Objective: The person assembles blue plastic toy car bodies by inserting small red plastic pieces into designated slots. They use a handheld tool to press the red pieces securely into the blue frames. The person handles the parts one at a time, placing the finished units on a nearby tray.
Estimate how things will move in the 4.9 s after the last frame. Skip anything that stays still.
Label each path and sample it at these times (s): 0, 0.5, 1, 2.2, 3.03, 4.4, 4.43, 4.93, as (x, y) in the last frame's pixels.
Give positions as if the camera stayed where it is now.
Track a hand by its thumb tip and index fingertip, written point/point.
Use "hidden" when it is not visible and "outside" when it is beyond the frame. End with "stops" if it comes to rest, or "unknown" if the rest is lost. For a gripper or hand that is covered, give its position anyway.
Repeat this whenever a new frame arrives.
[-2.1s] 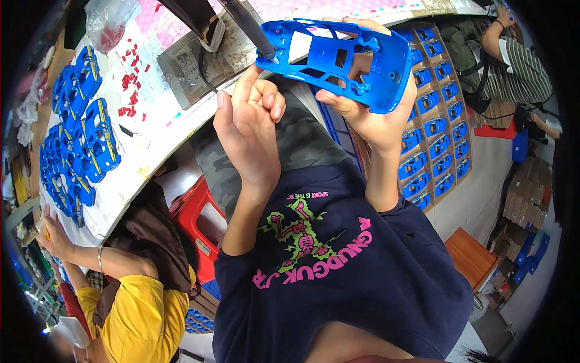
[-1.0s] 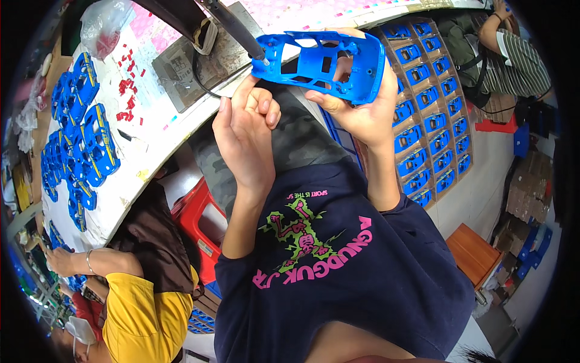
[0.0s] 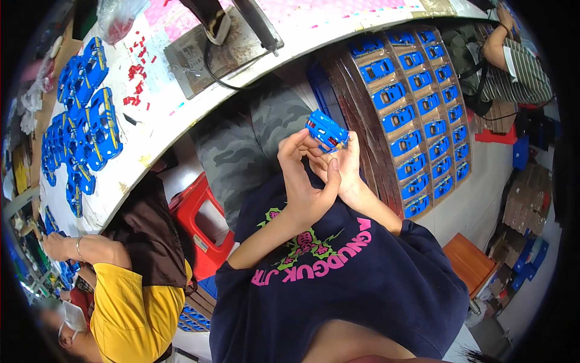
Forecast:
blue toy car body: (326, 131) (232, 153) (113, 123) (102, 107) (105, 114) (101, 127) stops
left hand: (334, 163)/(302, 130) (239, 159)/(207, 143) (84, 112)/(87, 102) (108, 94)/(93, 95) (112, 113)/(91, 109) (129, 60)/(126, 59) (129, 59)/(126, 59) (102, 102)/(95, 102)
right hand: (345, 129)/(318, 130) (307, 132)/(272, 134) (291, 113)/(278, 118) (305, 113)/(289, 117) (308, 109)/(291, 113) (420, 22)/(401, 21) (425, 11)/(407, 10) outside

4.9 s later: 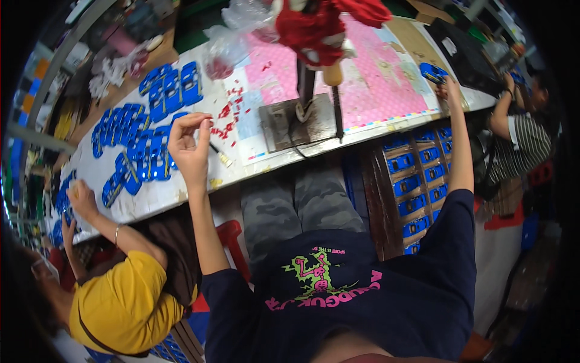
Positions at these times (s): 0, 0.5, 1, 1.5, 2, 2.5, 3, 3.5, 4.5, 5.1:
blue toy car body: (435, 74) (470, 121) (383, 232) (379, 241) (375, 246) (383, 244) (374, 226) (359, 170) (370, 151) (370, 155)
small red plastic piece: (210, 122) (242, 158) (367, 221) (365, 231) (362, 238) (372, 243) hidden hidden hidden hidden
left hand: (206, 122)/(201, 120) (236, 163)/(218, 153) (355, 221)/(360, 210) (352, 231)/(360, 222) (344, 236)/(356, 229) (362, 254)/(370, 228) (355, 236)/(353, 213) (324, 184)/(325, 175) (323, 158)/(331, 142) (325, 159)/(330, 140)
right hand: (443, 73)/(442, 77) (482, 124)/(469, 113) (414, 257)/(361, 210) (405, 277)/(367, 217) (399, 281)/(363, 221) (404, 278)/(361, 222) (415, 232)/(356, 206) (362, 182)/(356, 165) (354, 165)/(372, 133) (355, 165)/(375, 127)

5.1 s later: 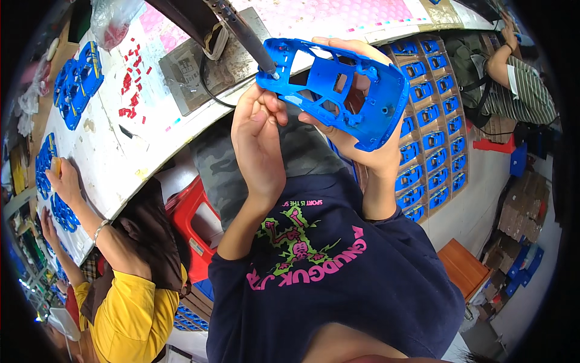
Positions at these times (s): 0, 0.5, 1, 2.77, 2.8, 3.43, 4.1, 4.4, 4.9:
blue toy car body: (332, 89) (332, 89) (332, 88) (128, 189) (116, 182) (88, 166) stops
blue toy car body: hidden hidden hidden outside outside outside outside (457, 61) (360, 231)
small red plastic piece: hidden hidden hidden hidden hidden hidden (134, 90) (121, 109) (303, 206)
left hand: (255, 109)/(266, 73) (257, 110)/(269, 74) (255, 109)/(268, 73) (118, 194)/(113, 171) (108, 183)/(98, 168) (103, 123)/(92, 120) (141, 87)/(139, 84) (117, 115)/(126, 108) (292, 204)/(299, 197)
right hand: (307, 111)/(333, 45) (306, 109)/(333, 47) (309, 111)/(332, 47) (442, 59)/(435, 37) (447, 46)/(438, 27) outside (458, 25)/(429, 9) (474, 65)/(443, 33) (382, 246)/(361, 178)

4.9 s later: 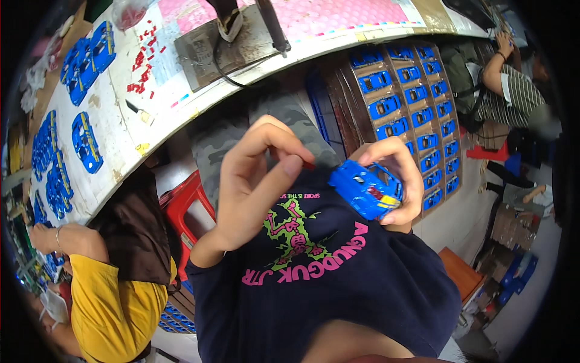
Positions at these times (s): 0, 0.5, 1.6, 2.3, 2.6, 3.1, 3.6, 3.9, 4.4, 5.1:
blue toy car body: (366, 189) (354, 201) (358, 209) (322, 123) (326, 85) (333, 51) (335, 59) stops
small red plastic piece: (309, 166) (323, 179) (343, 205) hidden hidden hidden hidden hidden hidden hidden
left hand: (299, 164)/(306, 158) (316, 178)/(319, 170) (332, 236)/(336, 172) (283, 134)/(273, 124) (283, 111)/(282, 99) (279, 89)/(282, 68) (273, 87)/(279, 62) (275, 87)/(281, 61) (277, 84)/(283, 61) (280, 82)/(284, 59)
right hand: (384, 224)/(362, 154) (369, 231)/(350, 170) (381, 233)/(351, 185) (386, 136)/(331, 100) (331, 104)/(329, 76) (326, 78)/(343, 45) (316, 87)/(341, 29) (316, 89)/(340, 32) (316, 85)/(347, 24) (314, 84)/(347, 21)

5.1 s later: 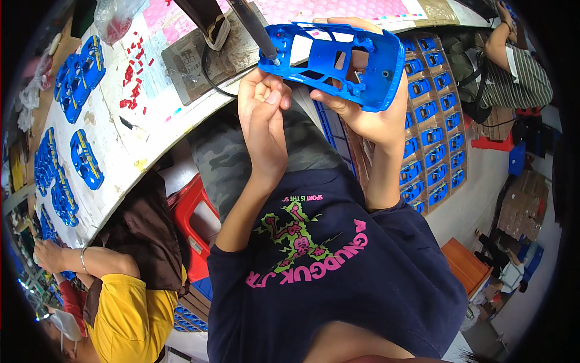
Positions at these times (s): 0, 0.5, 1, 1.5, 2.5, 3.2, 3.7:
blue toy car body: (332, 64) (331, 67) (331, 85) (184, 177) (87, 150) stops
left hand: (271, 92)/(276, 64) (271, 95)/(275, 65) (289, 120)/(286, 98) (156, 187)/(162, 152) (124, 108)/(120, 99) (105, 91)/(102, 91) (103, 92)/(99, 92)
right hand: (306, 95)/(340, 20) (309, 98)/(340, 23) (324, 111)/(346, 65) (281, 194)/(277, 162) (285, 148)/(282, 145) (254, 238)/(245, 239) outside

